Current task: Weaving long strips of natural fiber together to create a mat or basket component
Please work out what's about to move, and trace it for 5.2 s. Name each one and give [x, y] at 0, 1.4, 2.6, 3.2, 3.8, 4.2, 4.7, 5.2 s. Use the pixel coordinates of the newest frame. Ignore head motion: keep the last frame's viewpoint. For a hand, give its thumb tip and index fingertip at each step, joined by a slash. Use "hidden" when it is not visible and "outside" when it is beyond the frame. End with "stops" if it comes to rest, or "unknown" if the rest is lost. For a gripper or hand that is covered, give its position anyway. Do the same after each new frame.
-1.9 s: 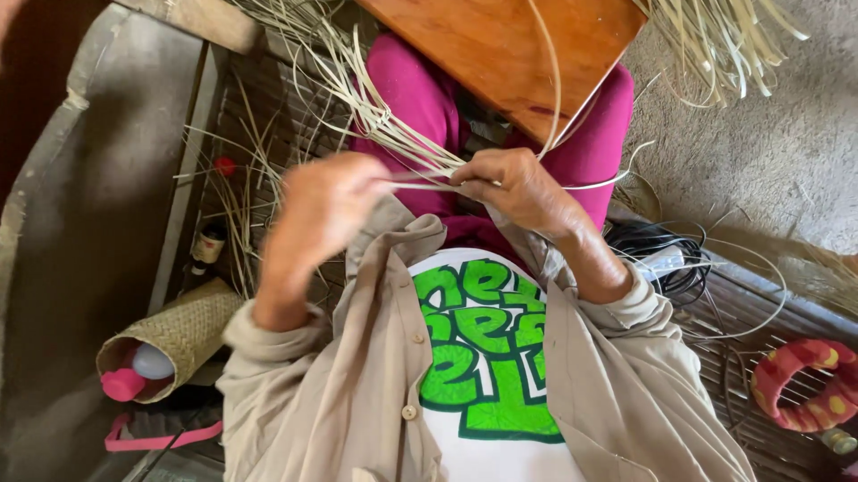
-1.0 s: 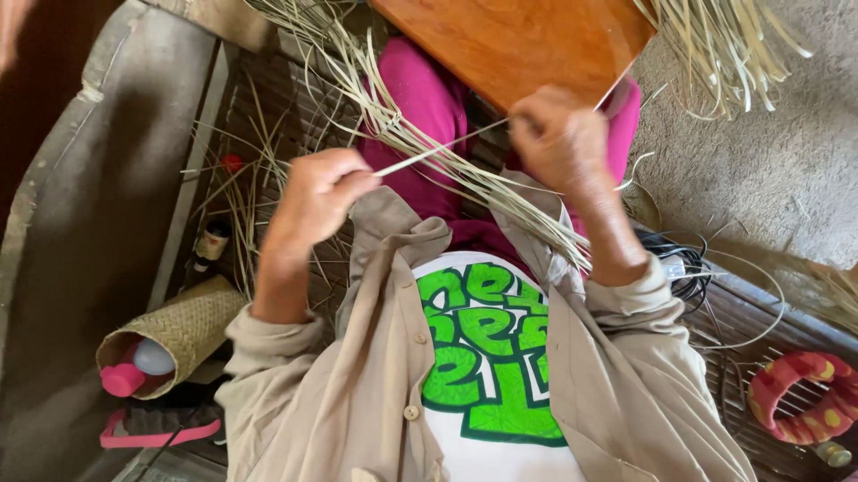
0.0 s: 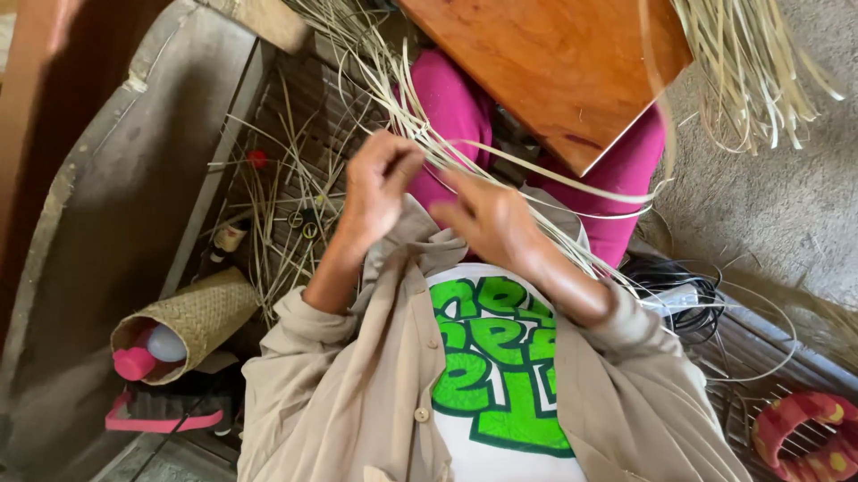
long pale fiber strip: [503, 157] [471, 109] [421, 133] [421, 135] [434, 131] [440, 131] [439, 131] [421, 132]
left hand: [422, 155]/[421, 162] [421, 156]/[415, 152] [401, 147]/[411, 143] [416, 144]/[415, 143] [421, 142]/[418, 141] [423, 138]/[421, 140] [426, 138]/[419, 142] [426, 145]/[418, 148]
right hand: [441, 222]/[448, 212] [429, 147]/[426, 142] [415, 127]/[415, 135] [421, 134]/[421, 137] [430, 136]/[429, 131] [435, 151]/[443, 153] [433, 153]/[433, 154] [420, 122]/[415, 117]

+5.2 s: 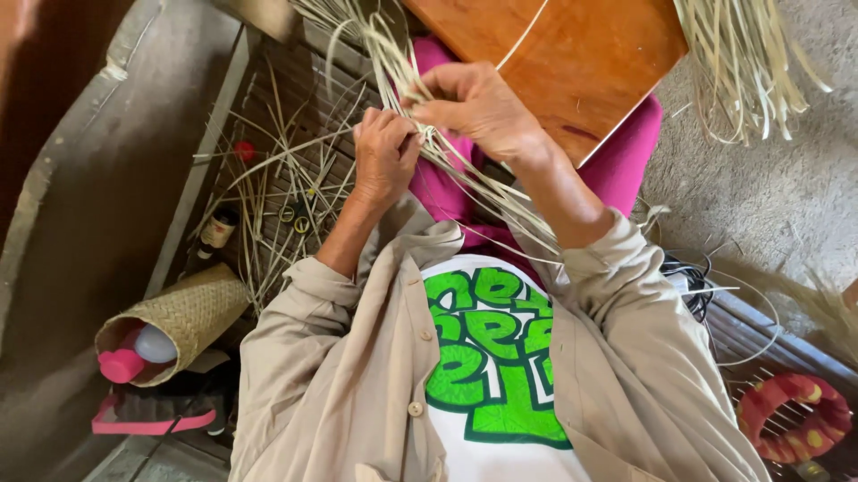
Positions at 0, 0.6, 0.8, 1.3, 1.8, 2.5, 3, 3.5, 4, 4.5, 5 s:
long pale fiber strip: [413, 123] [409, 126] [410, 126] [408, 125] [431, 119] [417, 120] [419, 123] [418, 123] [425, 118] [437, 114] [416, 107]
left hand: [418, 136]/[411, 139] [416, 130]/[410, 131] [418, 131]/[412, 130] [415, 129]/[407, 131] [424, 125]/[420, 126] [425, 126]/[416, 132] [423, 130]/[419, 129] [419, 120]/[408, 133] [425, 117]/[414, 128] [425, 133]/[422, 131] [421, 133]/[422, 127]
right hand: [414, 112]/[409, 108] [419, 117]/[419, 113] [414, 112]/[421, 110] [414, 129]/[418, 123] [429, 138]/[428, 137] [425, 119]/[418, 120] [428, 104]/[428, 108] [426, 112]/[431, 112] [444, 103]/[427, 97] [439, 100]/[458, 93] [414, 83]/[411, 77]

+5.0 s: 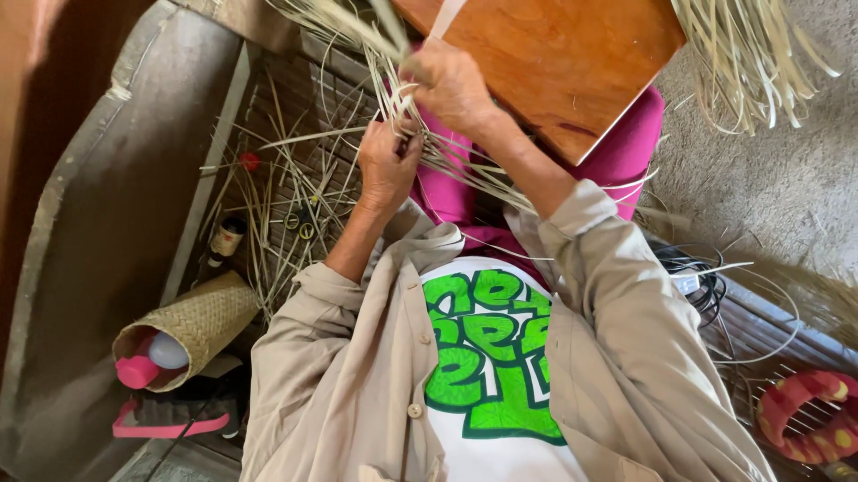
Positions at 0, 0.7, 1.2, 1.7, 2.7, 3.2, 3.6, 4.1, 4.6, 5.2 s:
partly woven bundle of fiber strips: [413, 129] [417, 136] [419, 136] [419, 151] stops
long pale fiber strip: hidden hidden hidden hidden hidden [751, 110] [639, 139] [462, 129] [520, 190] [486, 184]
left hand: [416, 139]/[416, 133] [422, 146]/[414, 141] [422, 142]/[417, 138] [301, 42]/[301, 50] [395, 125]/[383, 134] [367, 117]/[366, 130] [482, 171]/[485, 173] [379, 104]/[371, 113] [510, 196]/[516, 190] [414, 161]/[417, 163]
right hand: [407, 91]/[404, 85] [503, 77]/[616, 38] [431, 188]/[445, 156] [450, 174]/[455, 177] [708, 149]/[726, 141] [741, 124]/[748, 112] [685, 219]/[693, 201] [555, 183]/[554, 177] [521, 198]/[518, 194] [562, 214]/[564, 208]

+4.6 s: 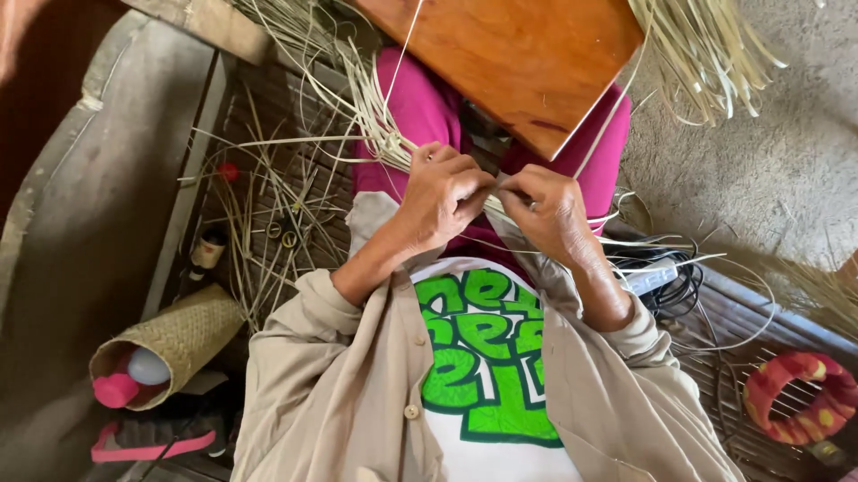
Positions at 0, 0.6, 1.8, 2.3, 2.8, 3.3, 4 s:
long pale fiber strip: [496, 185] [463, 180] [440, 152] [443, 66] [475, 72] [499, 126] [431, 105]
left hand: [487, 191]/[493, 185] [391, 161]/[393, 162] [357, 152]/[365, 161] [292, 155]/[300, 157] [399, 179]/[408, 172] [464, 221]/[455, 220] [315, 186]/[316, 180]
right hand: [498, 192]/[494, 188] [538, 207]/[540, 201] [519, 157]/[516, 151] [653, 76]/[686, 48] [426, 177]/[417, 158] [453, 174]/[418, 171] [491, 154]/[507, 90]

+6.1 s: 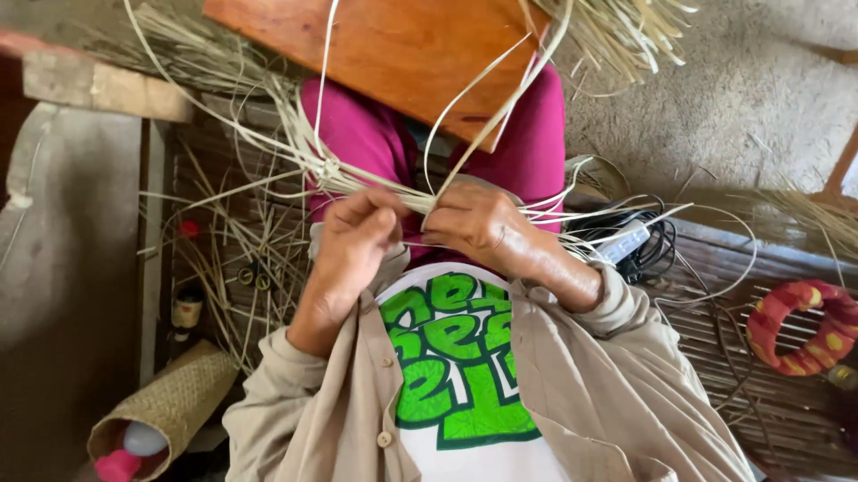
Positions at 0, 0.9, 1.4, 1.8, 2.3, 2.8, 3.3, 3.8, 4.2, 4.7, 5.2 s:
long pale fiber strip: [440, 194] [391, 191] [453, 189] [443, 187] [479, 148] [463, 170] [381, 187] [349, 171] [301, 189] [173, 179] [246, 239]
left hand: [392, 220]/[406, 208] [274, 204]/[273, 219] [444, 202]/[447, 194] [413, 183]/[414, 174] [275, 146]/[282, 146] [239, 178]/[255, 170] [365, 178]/[366, 185] [257, 196]/[242, 195] [75, 256]/[80, 272] [312, 224]/[317, 221] [397, 214]/[401, 209]
right hand: [423, 237]/[422, 231] [496, 173]/[490, 173] [458, 202]/[452, 202] [458, 202]/[460, 206] [674, 185]/[688, 201] [512, 173]/[495, 180] [389, 186]/[382, 182] [449, 145]/[444, 146] [523, 122]/[516, 122] [455, 188]/[450, 184] [415, 218]/[413, 226]

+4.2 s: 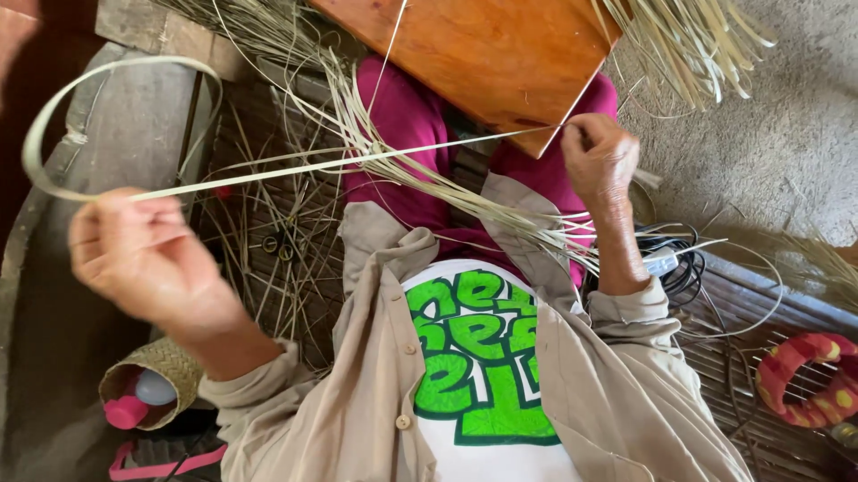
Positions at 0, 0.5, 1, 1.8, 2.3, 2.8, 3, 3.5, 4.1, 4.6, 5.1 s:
long pale fiber strip: [349, 161] [229, 132] [286, 203] [427, 134] [440, 179] [442, 168] [440, 167] [465, 198] [414, 139] [440, 148] [429, 127]
left hand: [126, 194]/[129, 210] [360, 197]/[365, 194] [435, 200]/[441, 196] [346, 185]/[354, 184] [434, 194]/[428, 195] [308, 162]/[313, 166] [242, 157]/[251, 165] [451, 212]/[468, 195] [209, 38]/[213, 55] [175, 40]/[151, 81] [375, 138]/[370, 132]
right hand: [574, 126]/[567, 126] [499, 182]/[495, 178] [456, 207]/[452, 214] [677, 96]/[669, 52] [437, 191]/[437, 189] [561, 178]/[562, 180] [617, 174]/[617, 176] [474, 213]/[479, 215] [605, 226]/[601, 220] [688, 246]/[685, 244] [431, 151]/[427, 142]

